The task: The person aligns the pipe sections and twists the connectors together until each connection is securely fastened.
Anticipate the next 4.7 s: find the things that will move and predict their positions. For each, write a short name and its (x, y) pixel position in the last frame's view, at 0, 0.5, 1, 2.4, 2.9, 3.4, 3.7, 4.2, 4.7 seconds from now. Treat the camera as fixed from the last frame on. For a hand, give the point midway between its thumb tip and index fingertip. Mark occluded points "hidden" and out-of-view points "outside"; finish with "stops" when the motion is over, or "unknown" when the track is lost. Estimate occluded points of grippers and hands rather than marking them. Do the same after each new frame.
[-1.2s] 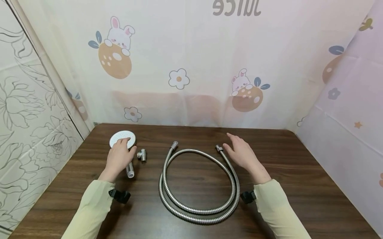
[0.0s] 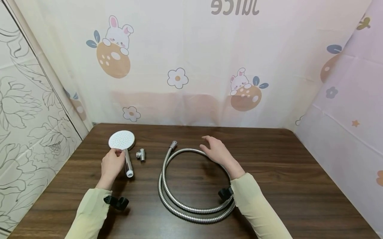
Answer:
left hand: (126, 152) (127, 155) (134, 156) (135, 159) (134, 158) (137, 159) stops
right hand: (207, 142) (198, 143) (191, 145) (175, 150) (174, 152) (173, 150) (169, 149) (171, 141) (174, 139)

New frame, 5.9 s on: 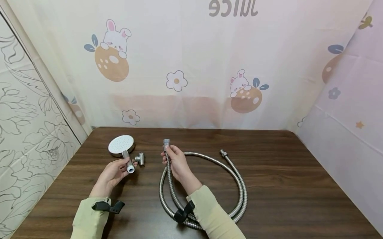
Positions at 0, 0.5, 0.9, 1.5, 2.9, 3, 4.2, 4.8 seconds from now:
white and chrome handheld shower head: (124, 150) (125, 146) (126, 137) (126, 133) (129, 123) (129, 122) (132, 114) (133, 113)
left hand: (134, 159) (135, 156) (136, 148) (137, 142) (141, 131) (141, 130) (144, 125) (144, 125)
right hand: (169, 147) (165, 150) (164, 152) (162, 154) (163, 153) (163, 153) (159, 155) (158, 155)

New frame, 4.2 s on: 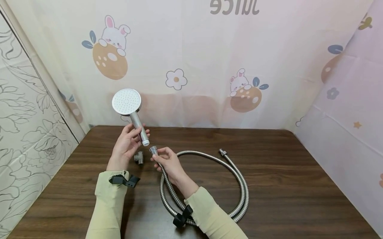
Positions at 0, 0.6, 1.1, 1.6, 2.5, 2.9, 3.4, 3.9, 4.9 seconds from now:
white and chrome handheld shower head: (132, 113) (132, 112) (132, 111) (132, 110) (132, 106) stops

